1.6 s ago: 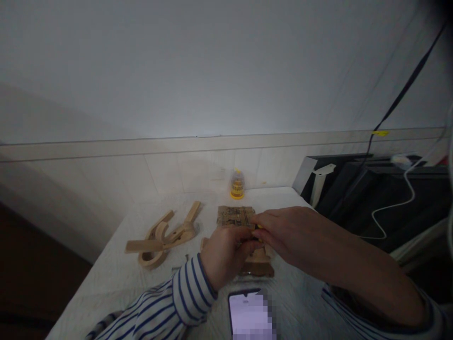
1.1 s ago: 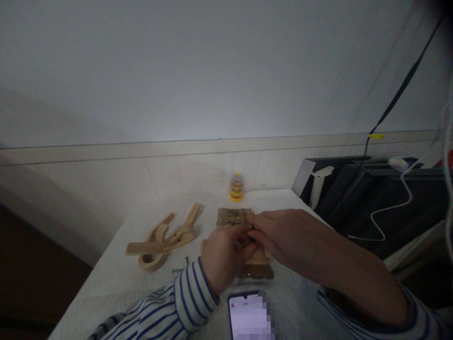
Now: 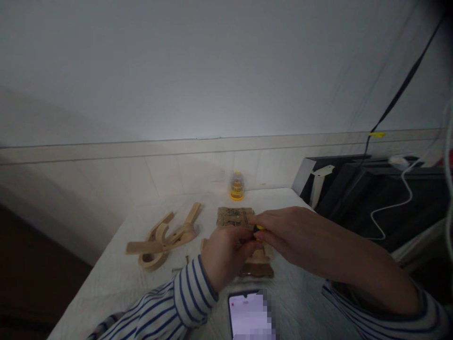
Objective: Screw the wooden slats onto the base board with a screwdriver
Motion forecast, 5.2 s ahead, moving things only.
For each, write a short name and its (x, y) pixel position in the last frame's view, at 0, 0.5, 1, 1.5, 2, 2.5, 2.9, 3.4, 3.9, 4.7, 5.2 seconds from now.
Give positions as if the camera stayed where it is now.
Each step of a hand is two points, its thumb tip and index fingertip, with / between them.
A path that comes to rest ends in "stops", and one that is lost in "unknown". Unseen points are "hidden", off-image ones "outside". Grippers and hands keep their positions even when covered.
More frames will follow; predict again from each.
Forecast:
left hand: (260, 244)/(263, 246) (260, 243)/(266, 246) (259, 245)/(258, 239) (257, 242)/(256, 235) (258, 241)/(260, 239) (259, 241)/(263, 242) (259, 242)/(266, 241) (257, 240)/(254, 238) (257, 241)/(258, 242) (260, 242)/(264, 244) (259, 241)/(263, 240)
right hand: (263, 233)/(264, 242) (263, 233)/(265, 239) (260, 232)/(263, 238) (263, 231)/(254, 240) (262, 229)/(254, 234) (259, 229)/(260, 236) (259, 232)/(266, 239) (258, 234)/(254, 238) (261, 233)/(251, 239) (259, 234)/(263, 241) (256, 235)/(263, 240)

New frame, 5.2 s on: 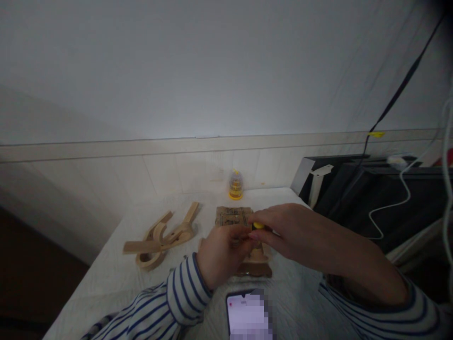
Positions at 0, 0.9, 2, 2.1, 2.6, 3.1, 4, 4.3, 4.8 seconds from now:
left hand: (257, 241)/(261, 240) (258, 243)/(259, 243) (257, 242)/(262, 241) (258, 243)/(259, 237) (257, 242)/(252, 244) (256, 243)/(258, 246) (255, 241)/(253, 242) (257, 242)/(252, 245) (257, 244)/(260, 245)

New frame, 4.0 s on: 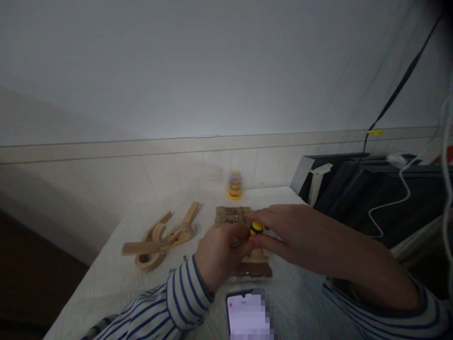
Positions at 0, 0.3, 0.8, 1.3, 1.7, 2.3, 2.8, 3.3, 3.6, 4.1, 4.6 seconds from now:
left hand: (255, 241)/(253, 242) (257, 242)/(252, 244) (257, 244)/(260, 245) (258, 244)/(263, 246) (255, 243)/(254, 242) (257, 244)/(257, 243) (256, 246)/(259, 247) (256, 245)/(254, 239) (256, 243)/(252, 243) (255, 243)/(256, 244) (254, 244)/(260, 245)
right hand: (256, 237)/(255, 234) (262, 235)/(263, 242) (261, 236)/(267, 242) (259, 237)/(267, 242) (256, 236)/(259, 236) (263, 232)/(264, 242) (261, 234)/(268, 241) (259, 232)/(265, 237) (261, 234)/(259, 236) (263, 232)/(264, 240) (258, 233)/(266, 239)

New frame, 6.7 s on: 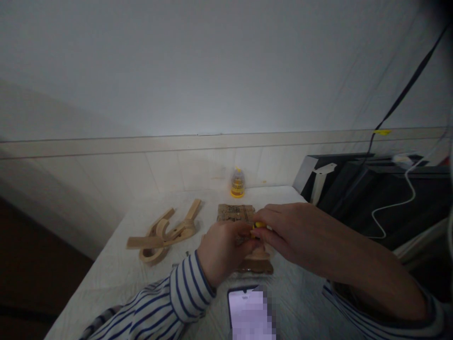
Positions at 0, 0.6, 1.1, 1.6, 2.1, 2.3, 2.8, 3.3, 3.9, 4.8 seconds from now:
left hand: (257, 243)/(257, 238) (259, 241)/(258, 241) (257, 242)/(264, 243) (257, 242)/(265, 245) (257, 239)/(254, 239) (256, 240)/(254, 241) (256, 241)/(257, 243) (256, 242)/(259, 244) (257, 241)/(248, 244) (258, 244)/(257, 249)
right hand: (259, 230)/(264, 234) (263, 231)/(262, 239) (260, 232)/(266, 239) (263, 231)/(269, 238) (257, 232)/(262, 233) (263, 235)/(260, 237) stops

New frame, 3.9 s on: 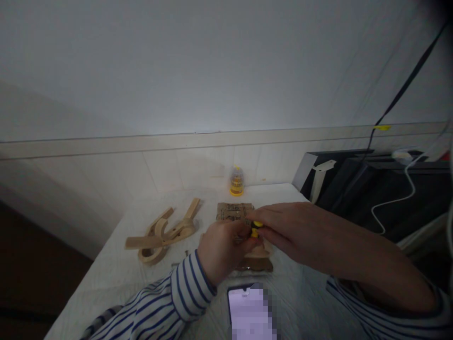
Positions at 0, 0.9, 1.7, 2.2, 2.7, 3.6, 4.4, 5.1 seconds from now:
yellow and black screwdriver: (256, 229) (257, 229) (258, 227) (257, 226) (258, 224) (241, 222) (240, 223) (237, 223)
left hand: (257, 239)/(248, 242) (258, 242)/(257, 247) (256, 240)/(259, 247) (256, 241)/(262, 241) (255, 238)/(260, 241) (239, 236)/(242, 238) (238, 236)/(244, 236) (239, 236)/(240, 240)
right hand: (265, 230)/(256, 233) (266, 231)/(267, 237) (265, 230)/(270, 235) (260, 228)/(268, 233) (256, 227)/(264, 229) (239, 229)/(241, 225) (239, 230)/(243, 228) (241, 229)/(234, 228)

